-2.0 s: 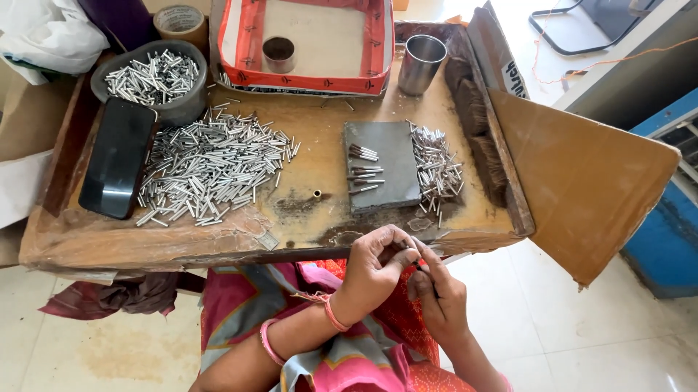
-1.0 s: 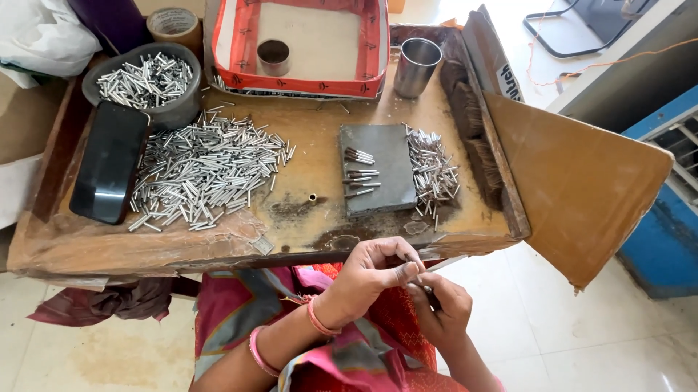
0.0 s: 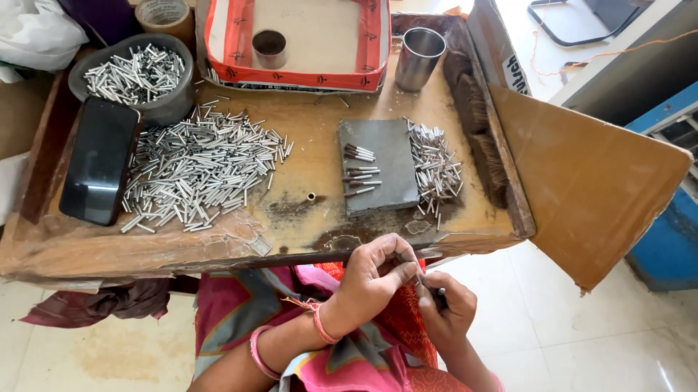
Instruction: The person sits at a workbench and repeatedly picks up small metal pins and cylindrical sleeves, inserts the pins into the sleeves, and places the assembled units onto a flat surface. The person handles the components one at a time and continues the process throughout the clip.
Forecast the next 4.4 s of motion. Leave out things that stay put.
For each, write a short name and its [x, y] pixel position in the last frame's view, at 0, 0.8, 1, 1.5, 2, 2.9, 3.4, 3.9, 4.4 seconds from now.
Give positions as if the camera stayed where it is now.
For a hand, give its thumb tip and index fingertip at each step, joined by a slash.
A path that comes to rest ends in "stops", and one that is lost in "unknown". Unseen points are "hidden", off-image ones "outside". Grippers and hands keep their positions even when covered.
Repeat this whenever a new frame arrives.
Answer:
small dark hand tool: [438, 297] [435, 295] [436, 294] [440, 299] [445, 296] [457, 231] [467, 231] [446, 225] [438, 237]
small metal sleeve with brown tip: [420, 277] [422, 278] [423, 277] [421, 282] [428, 279] [389, 213] hidden hidden hidden
small metal sleeve with brown tip: hidden hidden hidden hidden hidden hidden [447, 217] [426, 204] [409, 222]
left hand: [414, 267]/[411, 268] [420, 271]/[420, 266] [422, 271]/[421, 266] [422, 271]/[422, 269] [426, 273]/[420, 271] [384, 214]/[385, 210] [392, 203]/[394, 194] [419, 204]/[419, 201] [393, 228]/[417, 209]
right hand: [423, 287]/[424, 285] [420, 285]/[419, 282] [420, 285]/[420, 283] [423, 290]/[423, 287] [427, 286]/[424, 282] [447, 222]/[461, 212] [447, 220]/[450, 216] [427, 215]/[431, 202] [419, 227]/[420, 217]

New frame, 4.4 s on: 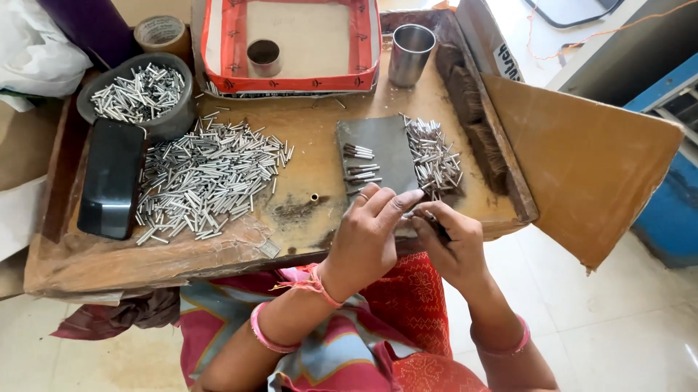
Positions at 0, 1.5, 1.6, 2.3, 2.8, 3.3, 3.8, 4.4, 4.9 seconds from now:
small dark hand tool: [438, 229] [395, 258] [392, 259] [389, 290] [384, 291] [395, 283] [429, 213] [427, 222] [409, 241]
small metal sleeve with brown tip: [408, 216] [382, 249] [380, 251] [360, 275] [353, 280] [365, 270] [371, 191] [371, 176] [371, 176]
small metal sleeve with brown tip: hidden [416, 216] [416, 216] [416, 216] [416, 216] [416, 216] [417, 210] [414, 209] [400, 232]
left hand: [392, 222]/[414, 201] [370, 235]/[370, 234] [369, 237]/[368, 236] [353, 272]/[349, 267] [350, 273]/[352, 269] [358, 260]/[356, 257] [372, 194]/[369, 187] [401, 212]/[397, 210] [389, 220]/[388, 220]
right hand: [420, 220]/[420, 210] [403, 262]/[394, 244] [400, 264]/[392, 244] [370, 281]/[370, 266] [361, 282]/[363, 272] [373, 271]/[378, 268] [432, 216]/[427, 203] [414, 215]/[421, 204] [419, 247]/[408, 225]

